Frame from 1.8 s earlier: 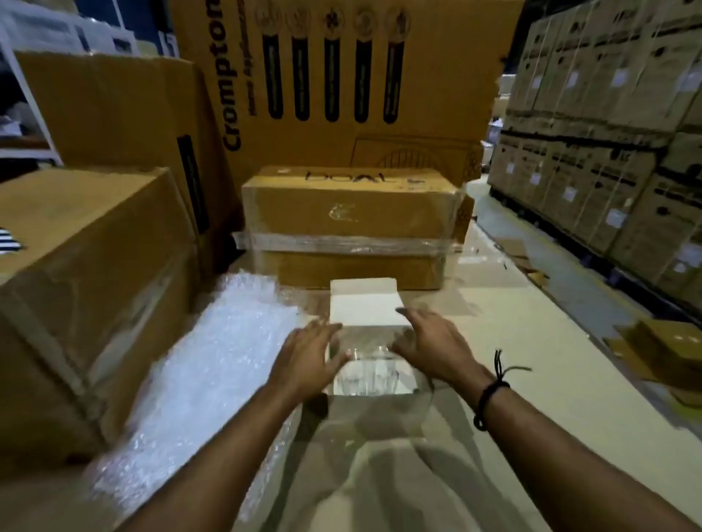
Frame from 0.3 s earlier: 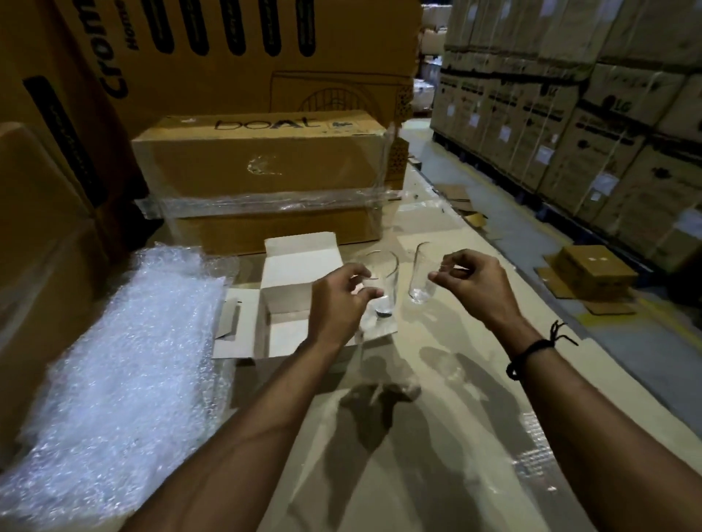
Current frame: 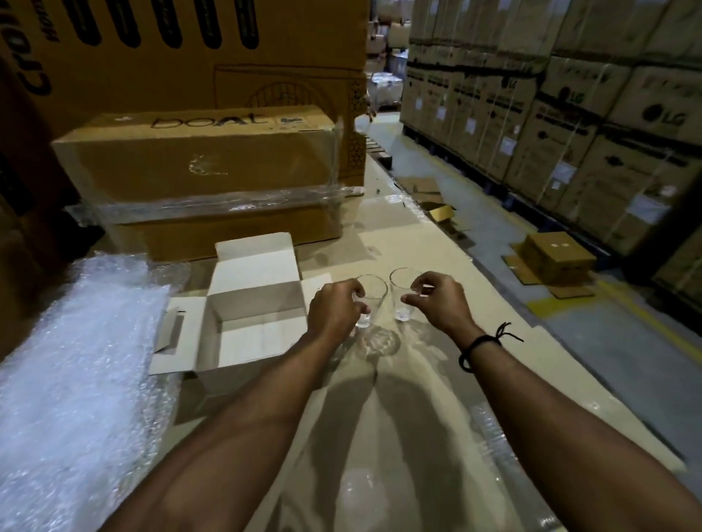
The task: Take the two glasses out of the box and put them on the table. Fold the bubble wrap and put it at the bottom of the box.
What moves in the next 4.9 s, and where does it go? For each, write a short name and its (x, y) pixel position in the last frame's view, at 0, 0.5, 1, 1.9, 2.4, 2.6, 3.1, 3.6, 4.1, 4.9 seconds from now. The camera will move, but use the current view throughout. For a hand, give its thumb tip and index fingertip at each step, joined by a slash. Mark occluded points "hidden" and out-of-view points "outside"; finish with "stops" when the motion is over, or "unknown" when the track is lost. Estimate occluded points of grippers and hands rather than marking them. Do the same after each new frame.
bubble wrap sheet: (77, 389) (77, 389) (77, 389) (77, 389) (56, 408) (54, 423) (114, 405) (244, 422) (286, 453) (242, 461)
left hand: (367, 305)/(363, 292) (364, 311)/(354, 274) (211, 383)/(206, 362) (78, 393)/(84, 394) (40, 422)/(52, 414) (36, 463)/(51, 455) (79, 504)/(92, 504) (195, 446)/(180, 451) (279, 452)/(275, 412) (197, 465)/(203, 436)
right hand: (400, 300)/(412, 294) (403, 305)/(413, 284) (271, 351)/(280, 327) (186, 431)/(200, 401) (135, 386)/(164, 412) (57, 344)/(94, 365) (157, 288)/(149, 297) (316, 396)/(339, 355) (428, 405)/(410, 403) (249, 479)/(236, 427)

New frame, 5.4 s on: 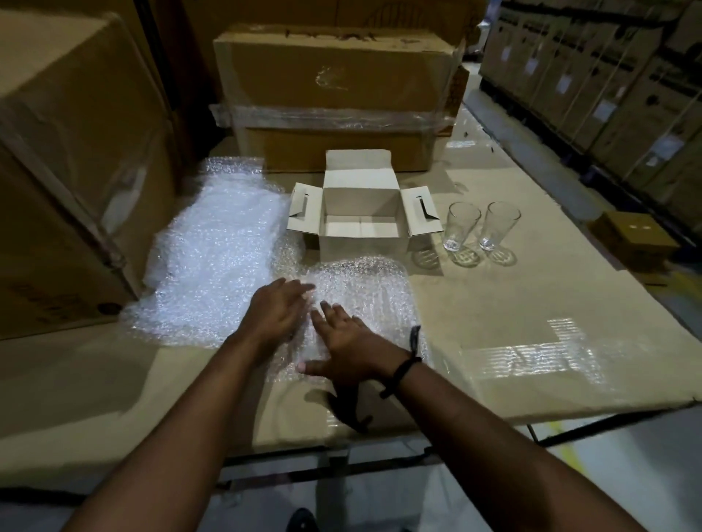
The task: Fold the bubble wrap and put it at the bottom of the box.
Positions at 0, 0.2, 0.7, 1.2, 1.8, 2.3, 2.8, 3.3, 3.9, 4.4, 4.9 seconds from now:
bubble wrap sheet: (351, 313) (344, 317) (352, 317) (352, 321) (342, 265) (313, 266) (360, 214) (364, 221) (363, 231) (363, 233) (361, 241)
left hand: (305, 292)/(313, 280) (310, 304)/(312, 287) (346, 322)/(335, 289) (340, 323)/(333, 293) (331, 265)/(337, 267) (290, 240)/(310, 253) (317, 196)/(306, 191) (328, 208)/(322, 207) (340, 224)/(339, 205) (337, 218)/(341, 214) (340, 222)/(344, 218)
right hand: (300, 362)/(313, 306) (365, 316)/(374, 286) (380, 338)/(389, 300) (406, 326)/(419, 326) (383, 207)/(376, 223) (356, 248)/(354, 255) (394, 203)/(411, 184) (402, 213)/(409, 206) (390, 220)/(383, 203) (382, 206)/(376, 196) (379, 218)/(378, 215)

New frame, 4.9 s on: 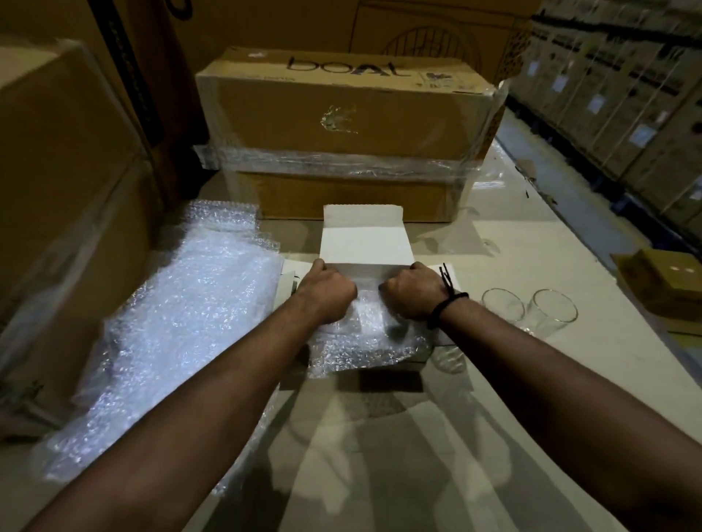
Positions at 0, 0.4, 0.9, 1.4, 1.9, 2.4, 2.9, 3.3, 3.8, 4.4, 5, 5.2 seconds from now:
bubble wrap sheet: (366, 328) (367, 325) (371, 316) (369, 317) (369, 319) (357, 321) (367, 320) (366, 320) (353, 322) (343, 323) (356, 317) (352, 318)
left hand: (341, 302)/(347, 295) (348, 311)/(344, 306) (340, 336)/(330, 324) (354, 337)/(341, 326) (345, 346)/(345, 302) (340, 325)/(333, 305) (338, 333)/(329, 346) (344, 329)/(354, 304) (337, 329)/(341, 308) (348, 346)/(315, 347) (347, 349)/(310, 352) (339, 365)/(334, 336)
right hand: (391, 300)/(390, 295) (391, 342)/(404, 315) (413, 341)/(415, 319) (391, 339)/(407, 322) (396, 336)/(395, 292) (354, 320)/(354, 285) (403, 345)/(402, 306) (385, 343)/(370, 292) (366, 348)/(355, 298) (326, 335)/(312, 300) (385, 339)/(400, 315) (389, 341)/(391, 312)

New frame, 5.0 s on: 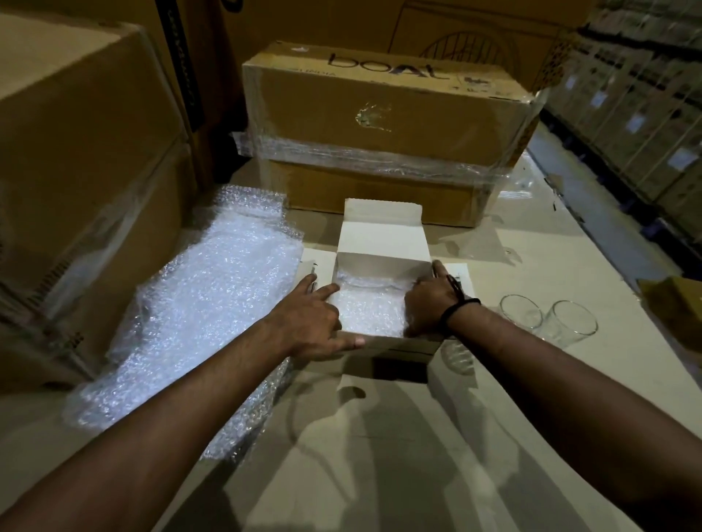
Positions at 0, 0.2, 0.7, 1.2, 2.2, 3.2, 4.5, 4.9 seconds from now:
bubble wrap sheet: (212, 316) (212, 316) (212, 316) (212, 316) (212, 316) (216, 327) (230, 338) (326, 328)
left hand: (363, 337)/(326, 338) (355, 351)/(351, 325) (354, 363)/(344, 331) (365, 309)/(345, 318) (343, 320)/(357, 315) (268, 303)/(274, 291) (219, 396)/(238, 375) (265, 422)/(283, 412)
right hand: (399, 334)/(416, 312) (403, 336)/(407, 308) (381, 331)/(384, 303) (415, 340)/(408, 297) (397, 326)/(393, 327) (378, 312)/(379, 271) (229, 298)/(254, 320) (354, 331)/(354, 332)

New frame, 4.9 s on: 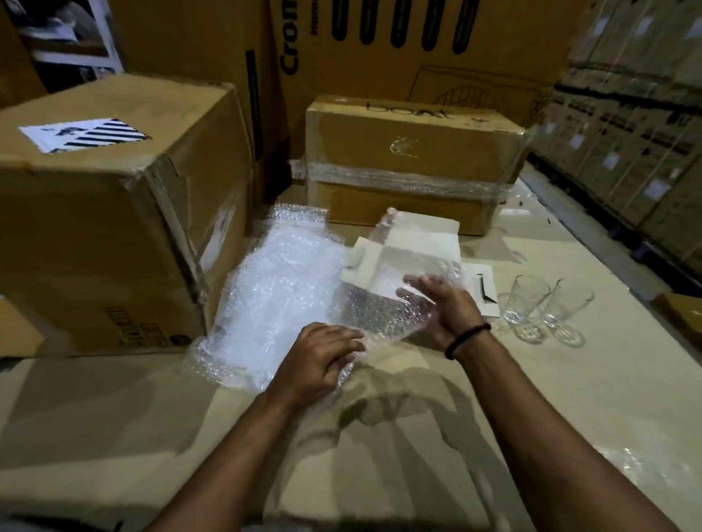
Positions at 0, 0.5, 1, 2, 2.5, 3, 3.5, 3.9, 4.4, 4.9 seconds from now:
bubble wrap sheet: (378, 302) (445, 380) (435, 389) (397, 383) (403, 376) (401, 354) (411, 325) (416, 321) (425, 286) (421, 295)
left hand: (354, 349)/(364, 346) (448, 416)/(446, 378) (403, 376)/(397, 354) (375, 370)/(368, 363) (374, 362)/(372, 348) (373, 329)/(361, 296) (382, 288)/(378, 270) (387, 288)/(388, 290) (396, 244)/(393, 246) (399, 249)/(387, 234)
right hand: (416, 282)/(417, 281) (546, 376)/(543, 364) (509, 368)/(499, 336) (426, 377)/(445, 345) (437, 367)/(455, 361) (443, 343)/(449, 347) (451, 313)/(457, 307) (465, 301)/(470, 301) (459, 262)/(470, 267) (448, 278)/(448, 255)

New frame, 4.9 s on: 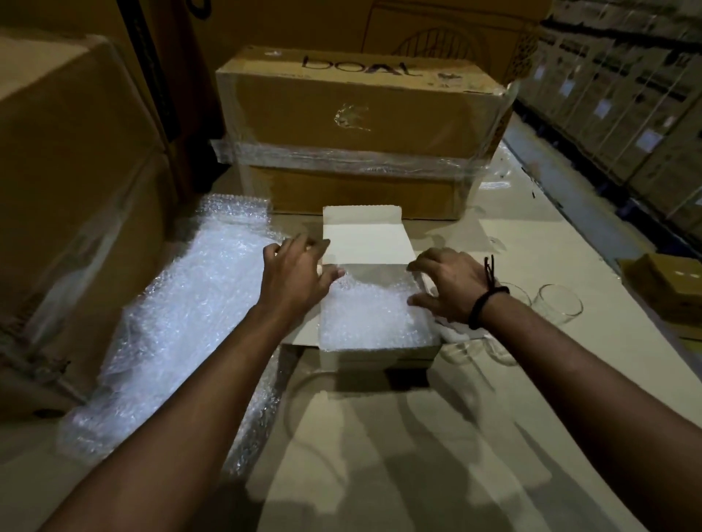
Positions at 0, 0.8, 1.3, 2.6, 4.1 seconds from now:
left hand: (342, 264)/(328, 241) (364, 339)/(356, 294) (339, 339)/(335, 304) (373, 370)/(343, 350) (364, 340)/(336, 313)
right hand: (404, 298)/(407, 265) (396, 342)/(398, 285) (419, 337)/(405, 294) (386, 332)/(396, 293) (395, 335)/(398, 308)

